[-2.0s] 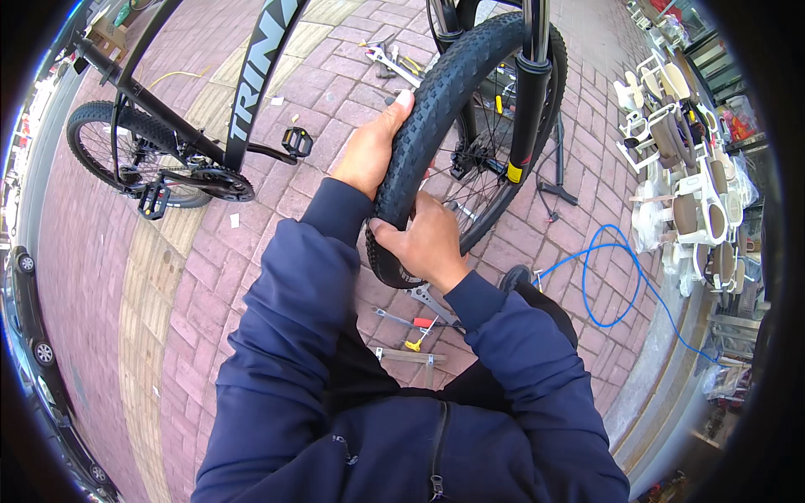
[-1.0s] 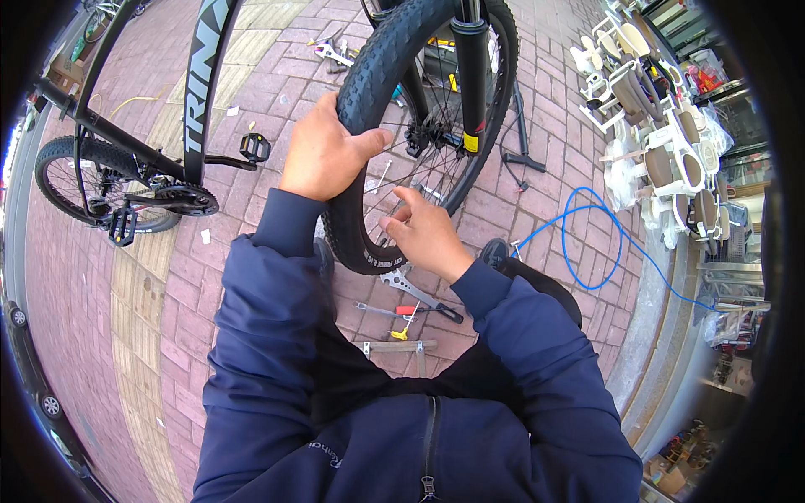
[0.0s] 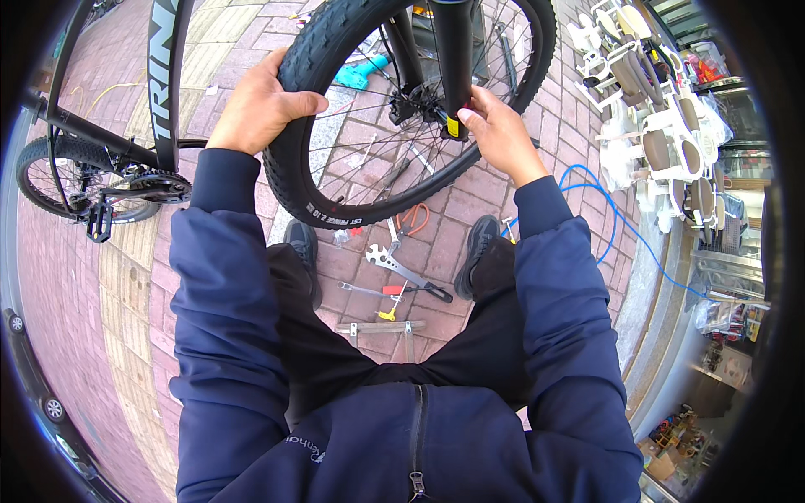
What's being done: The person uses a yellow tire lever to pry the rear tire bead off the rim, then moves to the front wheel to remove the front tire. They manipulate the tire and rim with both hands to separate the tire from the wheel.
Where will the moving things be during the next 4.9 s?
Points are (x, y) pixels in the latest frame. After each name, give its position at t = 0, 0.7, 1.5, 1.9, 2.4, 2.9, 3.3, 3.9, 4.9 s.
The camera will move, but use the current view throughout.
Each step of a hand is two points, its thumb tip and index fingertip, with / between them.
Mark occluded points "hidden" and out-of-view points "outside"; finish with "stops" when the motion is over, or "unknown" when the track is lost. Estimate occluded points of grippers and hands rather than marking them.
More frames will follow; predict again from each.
black bicycle front wheel with knobby tire: (413, 101) (414, 95) (433, 92) (456, 105) (474, 101) (464, 101) (478, 110) (486, 104) (489, 113)
black bicycle suspension fork: (453, 38) (446, 31) (425, 41) (358, 50) (371, 58) (366, 43) (351, 47) (335, 56) (337, 54)
left hand: (316, 101)/(307, 61) (315, 73)/(316, 65) (326, 80)/(295, 40) (331, 95)/(303, 81) (429, 111)/(423, 97) (429, 105)/(425, 89) (419, 113)/(412, 91) (411, 132)/(401, 103) (414, 134)/(407, 103)
right hand: (460, 111)/(461, 89) (455, 118)/(462, 94) (444, 124)/(454, 108) (411, 164)/(425, 143) (558, 70)/(602, 51) (564, 251)/(567, 259) (396, 313)/(409, 291) (387, 248)/(405, 226) (393, 254)/(419, 224)

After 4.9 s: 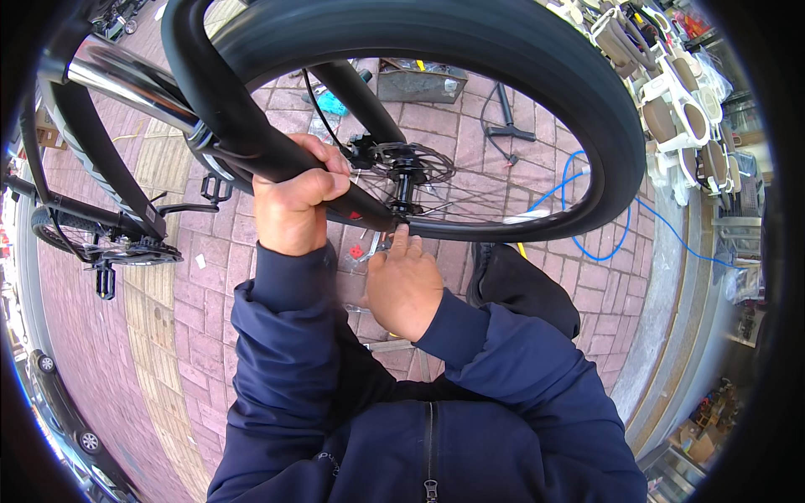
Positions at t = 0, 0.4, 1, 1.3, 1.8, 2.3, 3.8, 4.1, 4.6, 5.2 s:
right hand: (367, 290)/(391, 256) (368, 291)/(390, 256) (367, 293)/(391, 256) (368, 297)/(388, 255) (371, 287)/(393, 248) (370, 287)/(393, 248) (374, 286)/(395, 237) (373, 286)/(394, 239) (373, 287)/(393, 238) (369, 288)/(393, 247)

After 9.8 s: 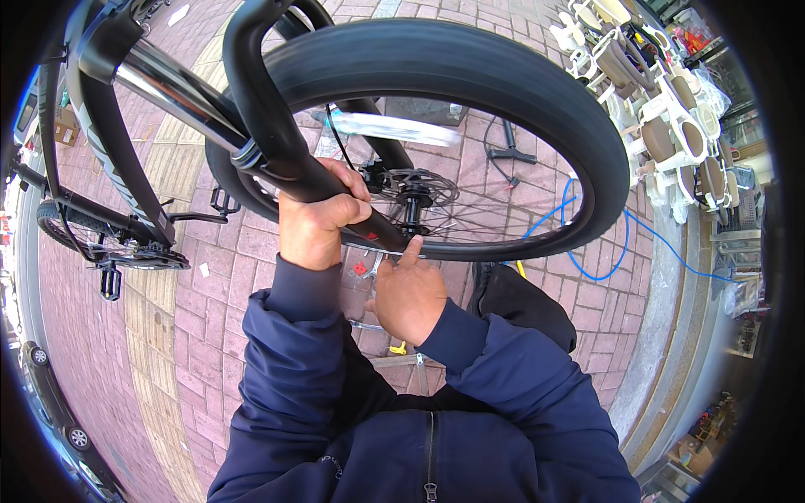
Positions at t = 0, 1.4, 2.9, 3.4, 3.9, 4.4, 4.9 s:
black bicycle front wheel with knobby tire: (419, 160) (419, 160) (421, 159) (420, 159) (419, 159) (412, 167) (343, 186)
black bicycle suspension fork: (264, 160) (269, 160) (270, 159) (270, 160) (274, 158) (334, 126) (373, 150)
left hand: (358, 211)/(344, 182) (361, 212)/(348, 181) (363, 213)/(350, 181) (362, 211)/(349, 181) (365, 211)/(352, 180) (389, 184)/(381, 172) (406, 168)/(399, 160)
right hand: (375, 303)/(396, 259) (376, 303)/(396, 260) (373, 304)/(395, 263) (374, 304)/(396, 261) (374, 305)/(396, 266) (357, 299)/(356, 280) unknown

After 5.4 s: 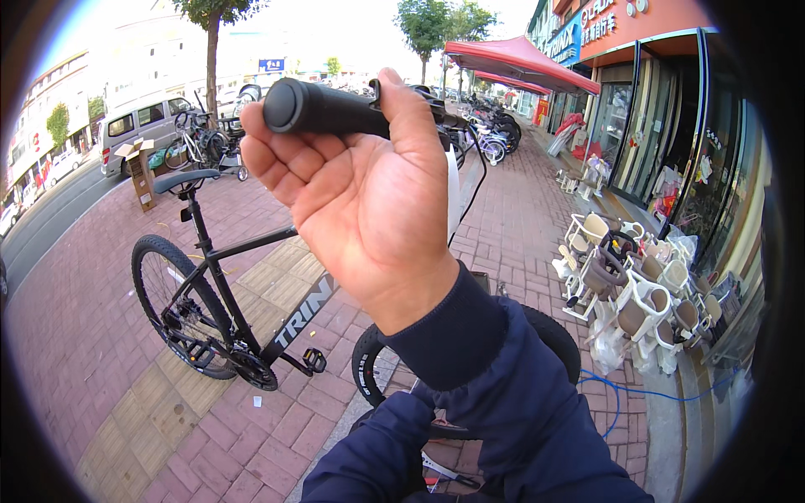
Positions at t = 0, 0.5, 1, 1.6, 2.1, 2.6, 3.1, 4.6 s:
black bicycle front wheel with knobby tire: (421, 377) (464, 360) (462, 355) (450, 348) (449, 351) (458, 351) (447, 359) (437, 356)
black bicycle suspension fork: (441, 340) (440, 331) (437, 331) (453, 318) (448, 314) (460, 311) (461, 313) (467, 307)
left hand: (468, 357)/(463, 351) (460, 363)/(454, 357) (457, 363)/(453, 357) (472, 347)/(464, 343) (456, 351)/(447, 341) (421, 329)/(407, 306) (403, 346)/(378, 326) (398, 338)/(413, 346)
right hand: (410, 60)/(292, 91) (409, 405)/(391, 398) (458, 396)/(455, 396) (441, 424)/(443, 417) (444, 428)/(449, 419) (437, 436)/(445, 427) (480, 395)/(488, 388) (410, 393)/(413, 383)

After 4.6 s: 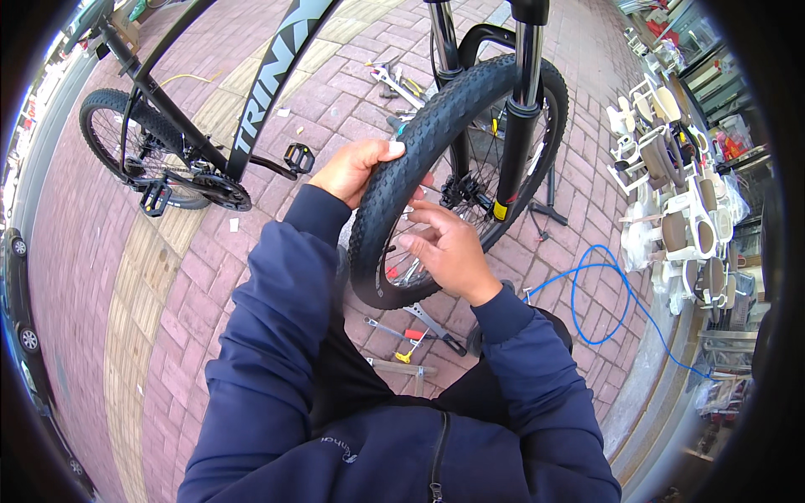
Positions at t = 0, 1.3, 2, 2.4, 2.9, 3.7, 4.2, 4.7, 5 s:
left hand: (397, 145)/(421, 159) (398, 155)/(414, 145) (399, 153)/(414, 147) (399, 152)/(414, 147) (401, 153)/(414, 149) stops
right hand: (406, 233)/(414, 216) (467, 149)/(472, 155) (478, 158)/(481, 164) (412, 225)/(420, 218) (406, 225)/(408, 226) (426, 242)/(431, 242) (449, 242)/(451, 241) (459, 231)/(452, 227) (470, 215)/(468, 195)

